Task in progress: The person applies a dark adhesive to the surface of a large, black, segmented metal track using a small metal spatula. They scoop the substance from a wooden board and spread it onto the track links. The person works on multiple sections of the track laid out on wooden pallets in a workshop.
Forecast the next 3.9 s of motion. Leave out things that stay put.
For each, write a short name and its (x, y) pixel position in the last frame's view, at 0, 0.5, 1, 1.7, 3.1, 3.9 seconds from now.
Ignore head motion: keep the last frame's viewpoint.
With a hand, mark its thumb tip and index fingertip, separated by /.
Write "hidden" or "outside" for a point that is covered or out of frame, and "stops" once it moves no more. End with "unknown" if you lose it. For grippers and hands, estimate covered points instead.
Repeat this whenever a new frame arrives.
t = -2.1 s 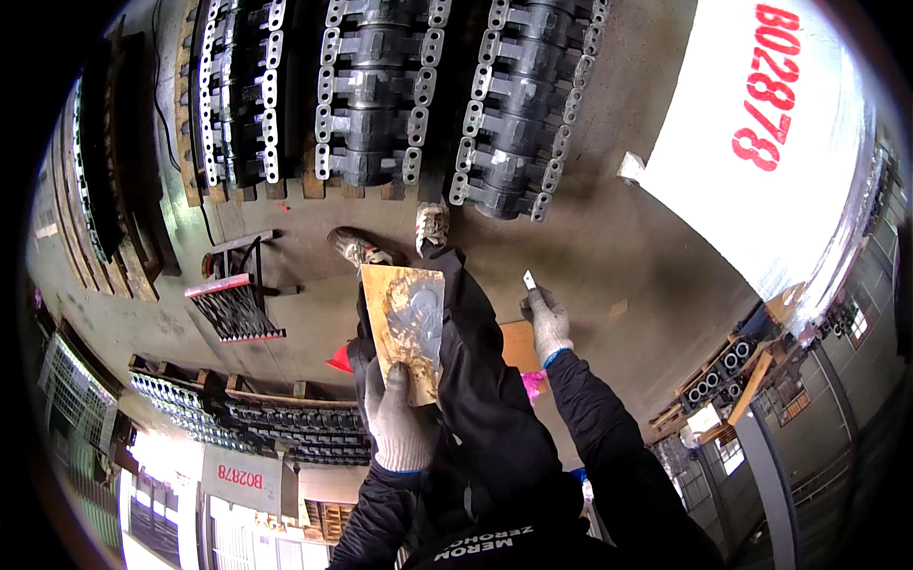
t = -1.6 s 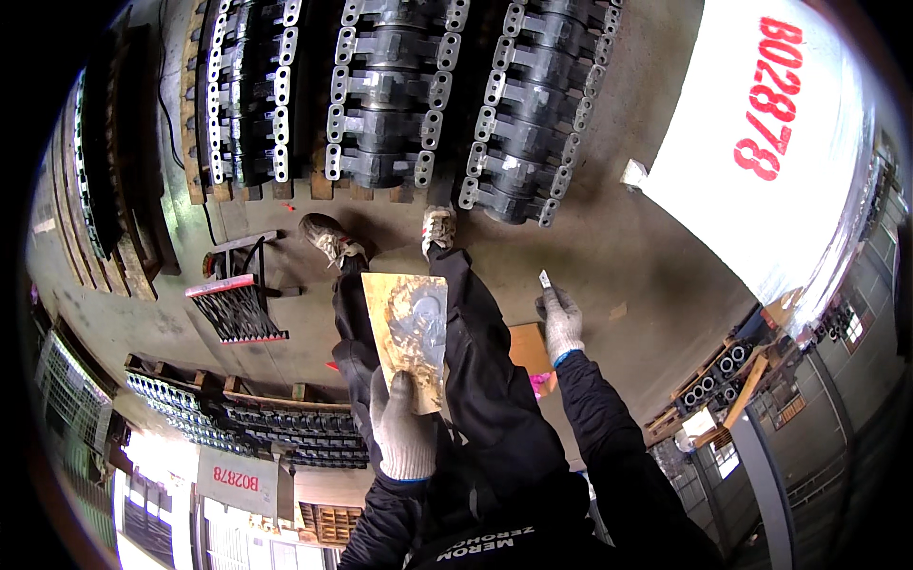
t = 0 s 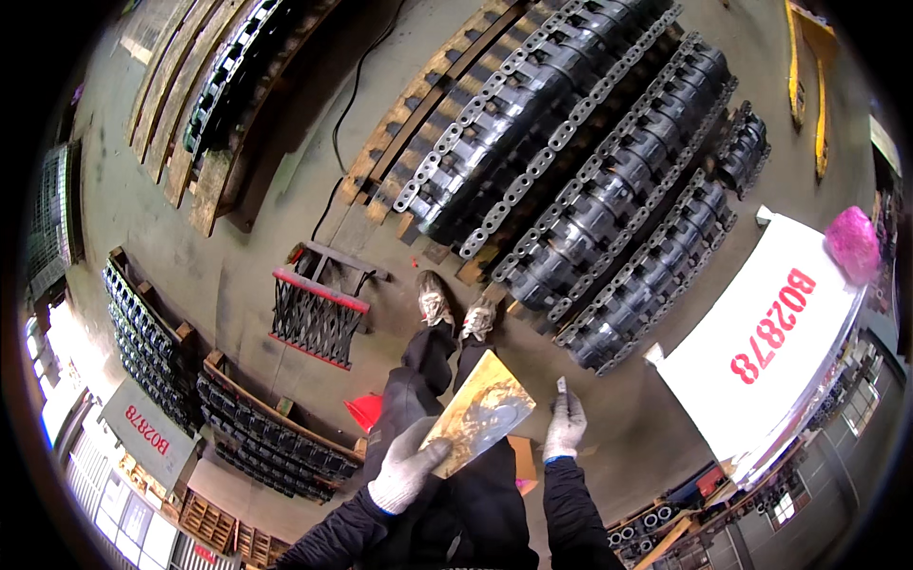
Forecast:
wooden board with gray adhesive: (478, 412) (514, 420) (439, 420) (219, 403) (180, 466) (105, 296)
small metal spatula: (561, 388) (579, 378) (567, 410) hidden hidden (524, 428)
left hand: (446, 441)/(452, 425) (480, 457)/(481, 435) (391, 459)/(403, 426) (203, 442)/(219, 430) (169, 499)/(183, 492) (89, 334)/(105, 311)
right hand: (560, 394)/(561, 383) (577, 385)/(577, 378) (566, 419)/(566, 407) (531, 463)/(531, 456) (535, 451)/(528, 447) (520, 432)/(513, 430)

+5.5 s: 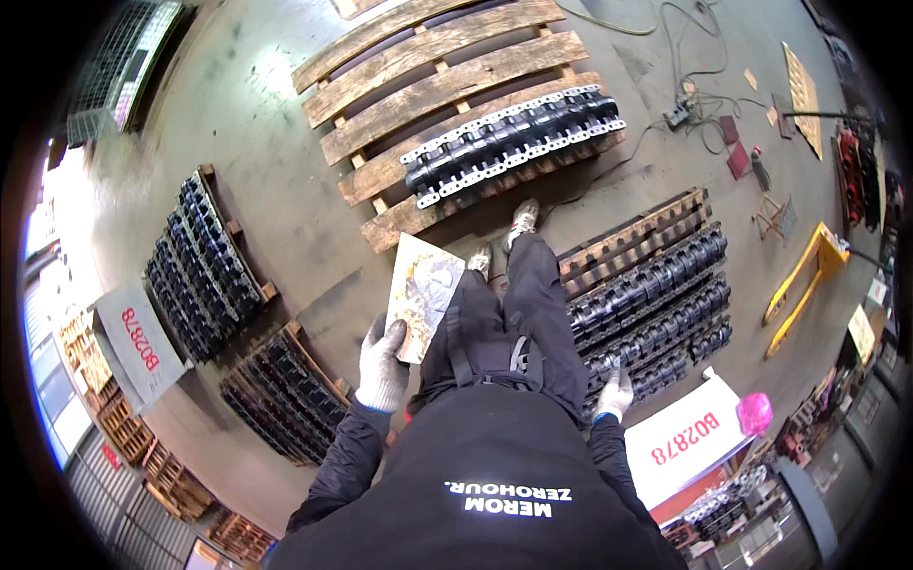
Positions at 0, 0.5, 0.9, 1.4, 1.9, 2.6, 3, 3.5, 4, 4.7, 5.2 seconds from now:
wooden board with gray adhesive: (422, 295) (420, 277) (439, 263) (435, 251) (458, 246) (511, 230) (504, 236) (501, 236) (498, 238) stops
small metal spatula: (616, 363) (636, 299) (630, 252) (589, 219) (563, 198) (548, 196) (537, 194) (520, 159) (519, 167) (531, 176) (589, 236)
left hand: (398, 324)/(401, 306) (406, 308)/(409, 290) (426, 287)/(427, 278) (416, 272)/(419, 271) (439, 253)/(445, 264) (494, 238)/(499, 251) (488, 240)/(493, 254) (485, 237)/(489, 253) (482, 236)/(483, 256) stops
right hand: (619, 369)/(618, 367) (637, 300)/(633, 303) (634, 255)/(630, 258) (593, 224)/(588, 232) (566, 201)/(564, 208) (552, 197)/(553, 202) (544, 194)/(545, 196) (528, 161)/(530, 160) (526, 165)/(529, 164) (538, 176)/(541, 176) (592, 235)/(596, 243)

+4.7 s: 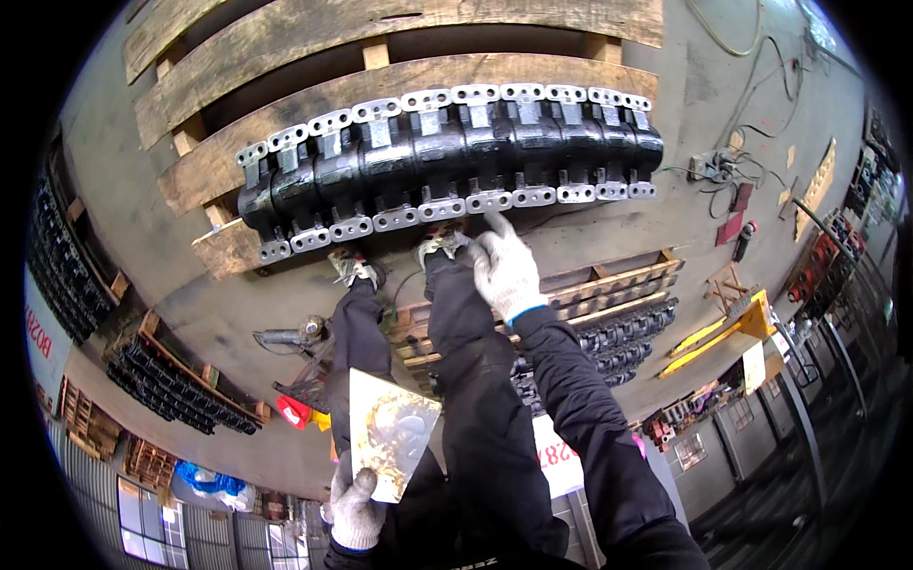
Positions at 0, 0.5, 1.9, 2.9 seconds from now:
wooden board with gray adhesive: (389, 432) (379, 442) (350, 564) hidden
small metal spatula: (464, 241) (521, 325) (568, 412) hidden
left hand: (366, 475)/(367, 440) (366, 486)/(360, 446) outside/(331, 544) outside
right hand: (476, 247)/(481, 244) (526, 332)/(527, 333) (568, 422)/(563, 400) outside

